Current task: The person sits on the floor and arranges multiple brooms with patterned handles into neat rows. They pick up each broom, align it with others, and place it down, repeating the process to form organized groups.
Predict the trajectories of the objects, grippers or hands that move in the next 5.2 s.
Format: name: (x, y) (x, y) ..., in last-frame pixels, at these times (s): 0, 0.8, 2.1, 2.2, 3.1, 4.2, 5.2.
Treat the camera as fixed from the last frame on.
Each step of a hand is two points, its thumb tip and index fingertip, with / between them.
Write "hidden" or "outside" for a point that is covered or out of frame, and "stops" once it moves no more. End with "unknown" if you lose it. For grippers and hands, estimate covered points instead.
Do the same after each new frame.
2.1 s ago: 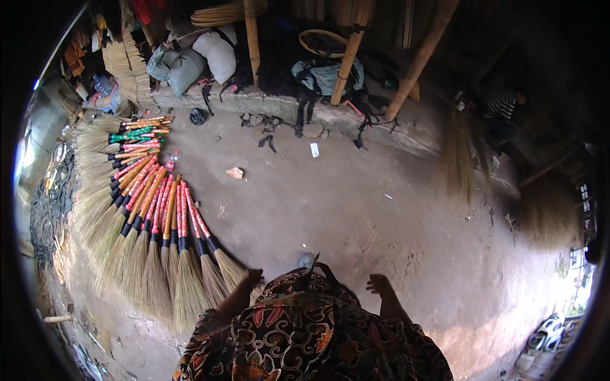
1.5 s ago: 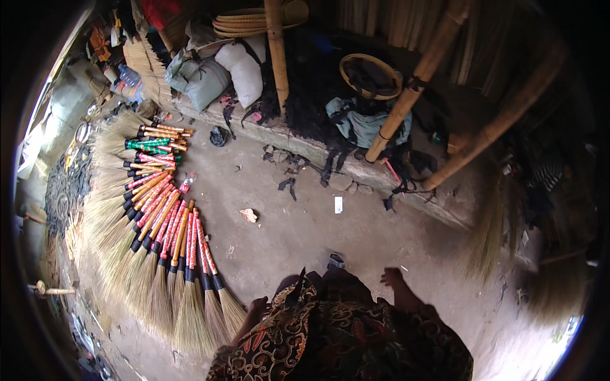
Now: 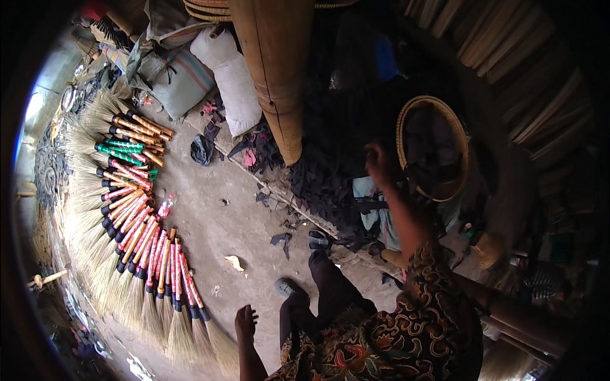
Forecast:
long black fabric strip: hidden (283, 323) outside outside outside outside outside
left hand: (248, 306)/(250, 306) (260, 376)/(270, 372) outside outside outside outside outside
right hand: (368, 154)/(365, 148) (318, 220)/(295, 224) outside outside outside outside outside

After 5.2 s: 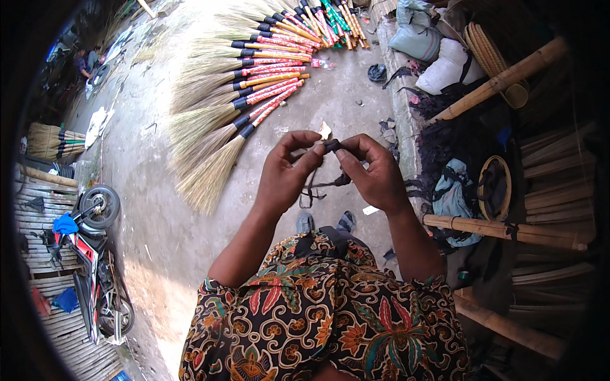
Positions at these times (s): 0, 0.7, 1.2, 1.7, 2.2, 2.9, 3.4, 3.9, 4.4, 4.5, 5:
long black fabric strip: (330, 147) (333, 157) (334, 164) (332, 149) (345, 152) (333, 159) (320, 245) (152, 226) (223, 91) (272, 62) (343, 21)
short black fabric strip: hidden hidden hidden hidden hidden hidden hidden (405, 205) (389, 106) (367, 91) hidden
left hand: (317, 146)/(318, 145) (325, 162)/(323, 158) (331, 168)/(325, 162) (297, 143)/(297, 147) (273, 112)/(273, 118) (118, 149)/(121, 152) (82, 199)/(84, 200) (84, 190)/(85, 189) (162, 67)/(167, 52) (220, 37)/(229, 19) (349, 40)/(339, 39)
right hand: (338, 157)/(337, 152) (343, 167)/(347, 165) (342, 172)/(345, 161) (374, 153)/(375, 144) (399, 149)/(397, 137) (516, 191)/(514, 185) (532, 217)/(529, 216) (532, 201)/(530, 197) (438, 77)/(430, 58) (383, 69)/(374, 44) (349, 9)/(331, 15)

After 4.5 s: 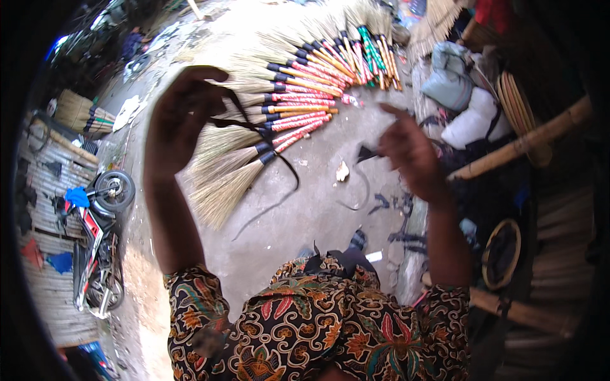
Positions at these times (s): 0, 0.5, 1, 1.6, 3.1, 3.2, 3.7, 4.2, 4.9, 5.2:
long black fabric strip: (262, 133) (346, 89) (317, 70) (268, 133) (330, 179) (329, 183) (320, 177) (297, 179) (275, 239) (269, 276)
short black fabric strip: (362, 167) hidden hidden hidden (316, 297) stops
left hand: (213, 101)/(223, 81) (351, 108)/(346, 101) (282, 127)/(277, 137) (228, 258)/(224, 265) (329, 208)/(329, 216) (328, 206)/(329, 214) (345, 196)/(350, 207) (323, 260)/(325, 266) (310, 312)/(317, 311) (316, 312)/(322, 315)
right hand: (383, 146)/(382, 112) (359, 68)/(340, 74) outside (307, 73)/(306, 72) (324, 139)/(331, 143) (333, 151)/(337, 154) (335, 146)/(344, 144) (269, 73)/(273, 74) (216, 199)/(219, 199) (224, 188)/(218, 186)

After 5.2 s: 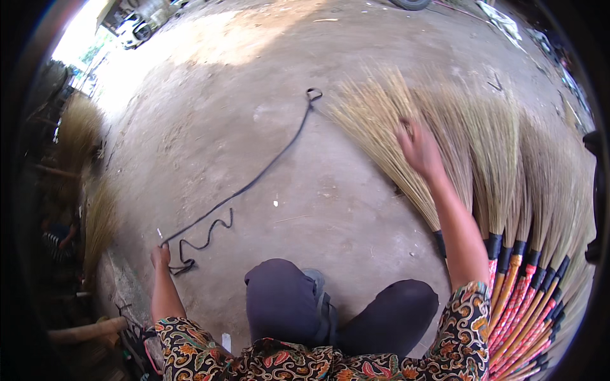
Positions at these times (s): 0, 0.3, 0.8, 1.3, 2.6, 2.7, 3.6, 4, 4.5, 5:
long black fabric strip: (250, 185) (252, 169) (252, 179) stops
broom with red and cream handle: (441, 243) (443, 240) (439, 245) (342, 250) (270, 231) stops
broom with red patterned handle: (466, 237) (466, 237) (466, 237) (466, 237) (345, 238) (345, 239) (359, 218) stops
left hand: (164, 244)/(161, 250) (185, 262)/(180, 253) (309, 217)/(297, 205) (285, 210)/(293, 205) (269, 247)/(269, 255) (269, 252)/(270, 260) (264, 355)/(271, 355) (262, 363)/(270, 363) (258, 360)/(265, 362) (262, 354)/(266, 358)
right hand: (400, 133)/(408, 121) (446, 254)/(465, 246) (433, 259)/(446, 255) (371, 272)/(382, 245) (378, 264)/(374, 247) (378, 266)/(373, 249) (391, 352)/(389, 347) (401, 364)/(397, 364) outside/(394, 380) outside

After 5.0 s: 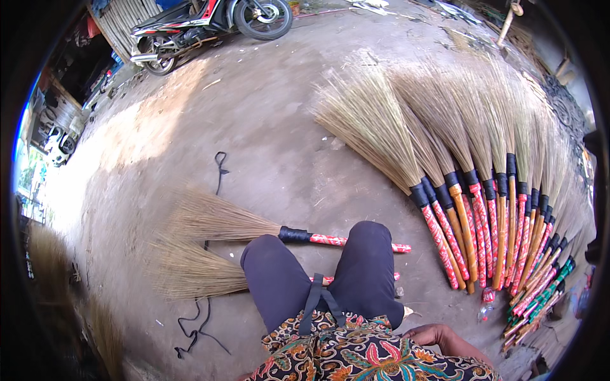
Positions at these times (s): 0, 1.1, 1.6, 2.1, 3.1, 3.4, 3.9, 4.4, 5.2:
broom with red and cream handle: (240, 278) (240, 278) (240, 278) (280, 280) (265, 295) stops
broom with red patterned handle: (295, 234) (295, 234) (295, 234) (292, 237) (275, 274) stops
broom with red patterned handle: (419, 195) (419, 195) (419, 195) (419, 195) (421, 194) (407, 184) (283, 219) (272, 252) (263, 252)
broom with orange handle: hidden hidden hidden hidden hidden hidden (414, 205) (414, 205) (376, 201)
left hand: (273, 368)/(279, 370) (287, 339)/(294, 337) (231, 326)/(236, 329) (269, 270)/(260, 289) (245, 287)/(224, 293) (308, 278)/(297, 260) (311, 281)/(302, 271) (303, 265)/(293, 249) (299, 263)/(291, 250)
right hand: (397, 347)/(391, 351) (374, 320)/(360, 317) (354, 223)/(353, 217) (340, 248)/(340, 240) (427, 234)/(444, 225) (424, 234)/(432, 229) (337, 244)/(339, 231) (368, 231)/(375, 215) (391, 231)/(396, 223)

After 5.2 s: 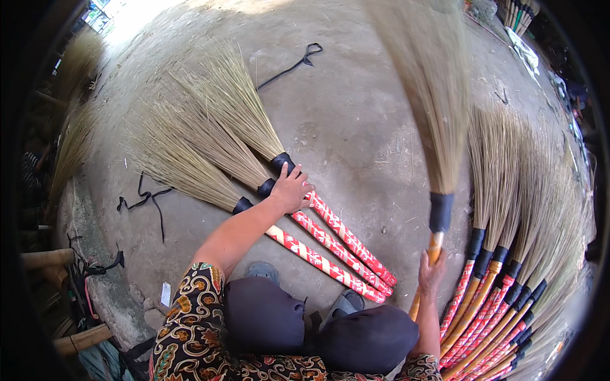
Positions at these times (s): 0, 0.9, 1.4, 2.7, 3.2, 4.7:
broom with orange handle: (440, 211) (319, 148) (315, 144) stops
broom with red patterned handle: (475, 244) (475, 244) (472, 238) (356, 135) stops
broom with orange handle: (499, 254) (499, 254) (499, 254) (499, 254) (494, 244) (352, 143)
broom with orange handle: (482, 264) (482, 264) (482, 264) (482, 264) (482, 264) (469, 253)
left hand: (311, 205)/(313, 186) (336, 191)/(343, 175) (328, 190)/(337, 169) (360, 175)/(363, 155) (357, 175)/(360, 154) (351, 186)/(359, 166)
right hand: (425, 253)/(435, 249) (428, 242)/(448, 236) (449, 290)/(455, 292) (451, 268)/(471, 268) (460, 292)/(466, 294) (445, 300)/(455, 302)

